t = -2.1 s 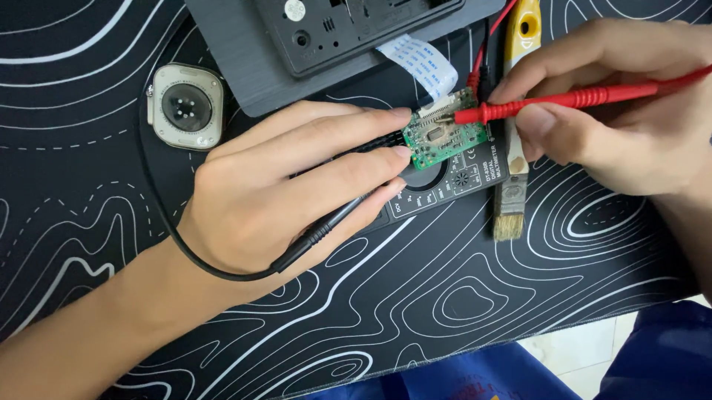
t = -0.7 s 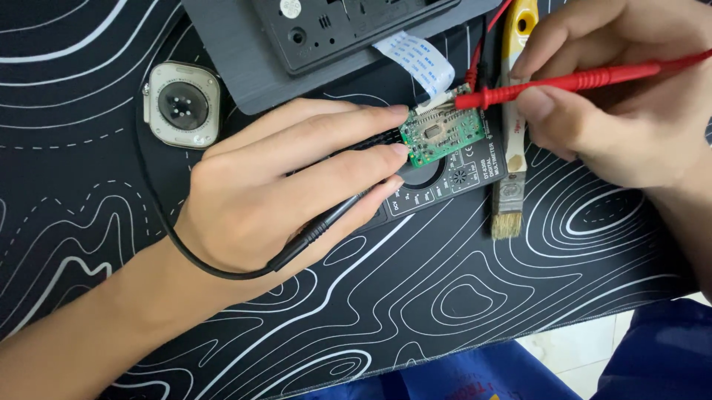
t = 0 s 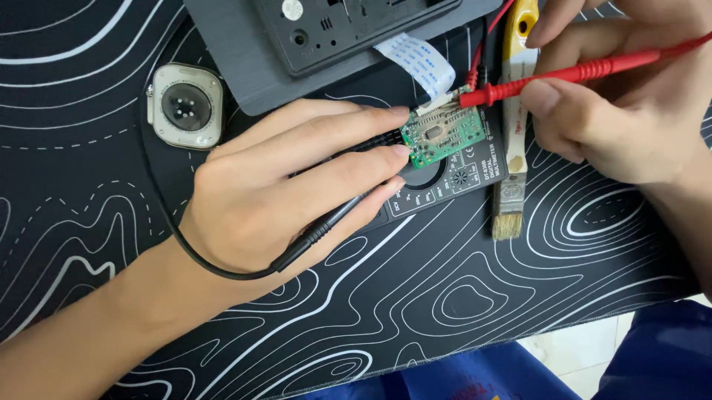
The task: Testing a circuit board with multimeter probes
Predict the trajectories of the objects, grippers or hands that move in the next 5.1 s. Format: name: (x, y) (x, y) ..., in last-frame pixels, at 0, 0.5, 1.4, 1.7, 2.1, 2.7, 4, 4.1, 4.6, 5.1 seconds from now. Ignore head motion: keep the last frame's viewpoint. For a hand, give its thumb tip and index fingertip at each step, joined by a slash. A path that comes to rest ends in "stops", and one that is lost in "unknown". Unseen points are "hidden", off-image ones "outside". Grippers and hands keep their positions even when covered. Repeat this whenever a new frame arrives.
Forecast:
red multimeter probe: (556, 78) (552, 81) (545, 86) (543, 87) (544, 88) (543, 88) (539, 94) (543, 91) (547, 90) (553, 86)
right hand: (523, 73)/(547, 42) (519, 78)/(541, 49) (511, 87)/(522, 64) (507, 88)/(514, 72) (508, 91)/(516, 69) (510, 89)/(512, 74) (505, 91)/(510, 79) (506, 88)/(511, 78) (508, 88)/(520, 70) (505, 90)/(520, 75)

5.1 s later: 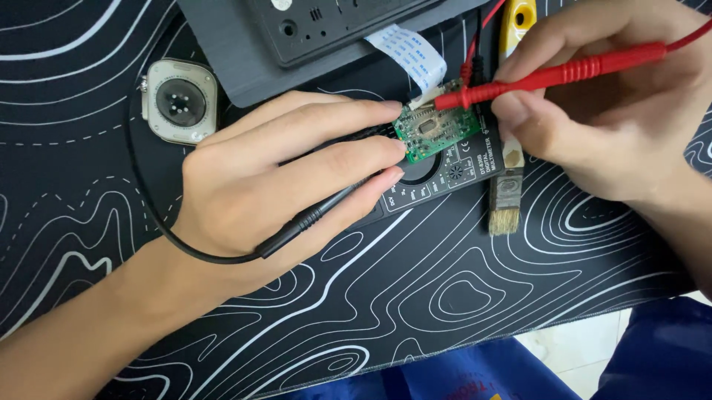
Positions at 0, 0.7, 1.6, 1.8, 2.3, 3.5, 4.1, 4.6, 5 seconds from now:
red multimeter probe: (547, 78) (554, 102) (540, 150) (541, 150) (550, 133) (551, 116) (545, 124) (556, 118) (552, 115)
black multimeter probe: (306, 220) (307, 235) (312, 228) stops
right hand: (500, 82)/(515, 67) (494, 108)/(504, 104) (479, 155)/(495, 165) (478, 157)/(501, 169) (488, 141)/(505, 142) (495, 121)/(503, 109) (487, 127)/(487, 129) (493, 124)/(491, 123) (488, 121)/(491, 131)

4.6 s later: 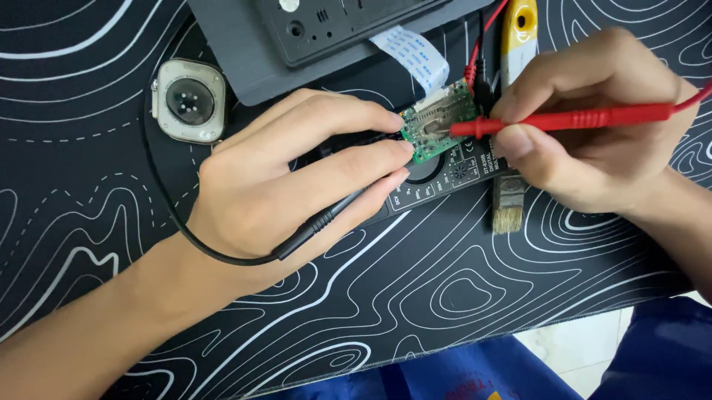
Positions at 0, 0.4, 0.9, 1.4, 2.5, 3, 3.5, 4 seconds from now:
right hand: (497, 127)/(495, 125) (491, 124)/(494, 133) (491, 128)/(494, 132) (508, 125)/(523, 95) (491, 124)/(502, 114) (503, 114)/(496, 98) (491, 142)/(482, 106) (491, 127)/(482, 102)

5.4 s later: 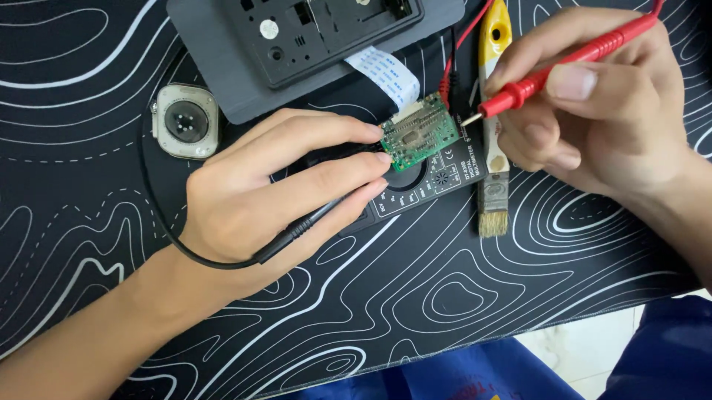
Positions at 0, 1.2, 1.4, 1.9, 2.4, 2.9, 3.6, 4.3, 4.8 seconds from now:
red multimeter probe: (567, 67) (575, 120) (577, 125) (604, 130) (616, 141) (620, 146) (630, 148) (508, 128) (518, 121)
right hand: (546, 77)/(496, 82) (577, 110)/(500, 160) (573, 116)/(507, 168) (598, 136)/(549, 194) (613, 159)/(578, 207) (620, 163)/(583, 209) (628, 168)/(595, 216) (461, 160)/(441, 114) (468, 149)/(449, 115)

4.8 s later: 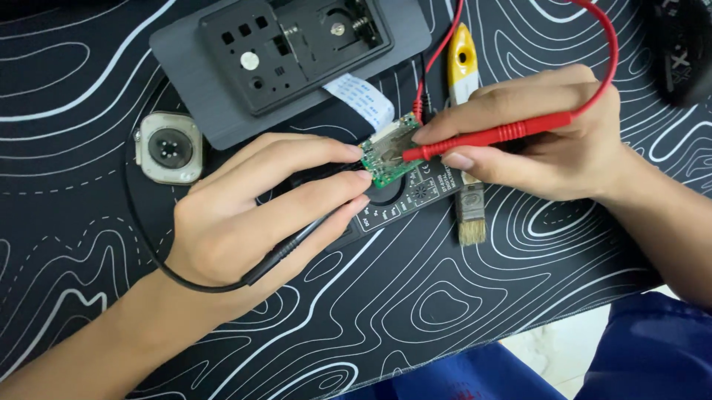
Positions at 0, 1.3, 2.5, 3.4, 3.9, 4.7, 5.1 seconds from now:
red multimeter probe: (486, 138) (489, 125) (489, 131) (484, 160) (404, 184) stops
right hand: (442, 165)/(423, 133) (445, 143)/(427, 123) (443, 150)/(429, 126) (444, 180)/(424, 152) (436, 198)/(415, 174) (428, 180)/(415, 193) (422, 208)/(413, 188)

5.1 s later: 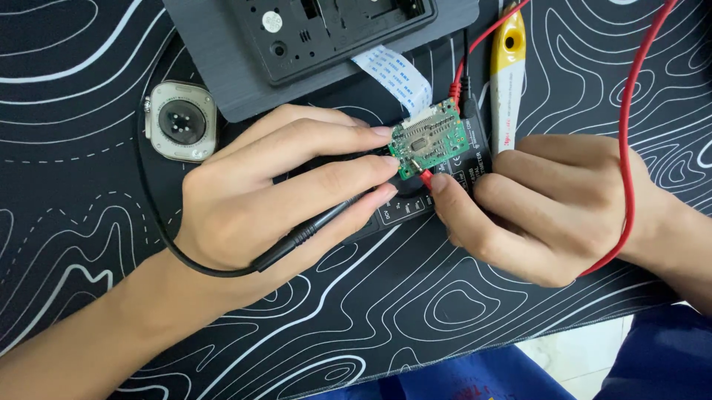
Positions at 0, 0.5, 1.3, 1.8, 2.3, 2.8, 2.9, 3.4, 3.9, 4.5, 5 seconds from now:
red multimeter probe: (428, 179) (430, 177) (428, 174) (500, 208) (506, 202) (550, 152) (568, 113) (528, 110) (529, 104) (535, 103) (549, 92)
right hand: (451, 203)/(442, 180) (451, 234)/(441, 183) (445, 201)/(439, 174) (463, 181)/(447, 165) (462, 177)/(449, 160) (490, 152)/(496, 122) (502, 130)/(506, 108) (490, 115)/(473, 99) (493, 102)/(470, 94) (502, 98)/(478, 96) (508, 80)/(488, 85)

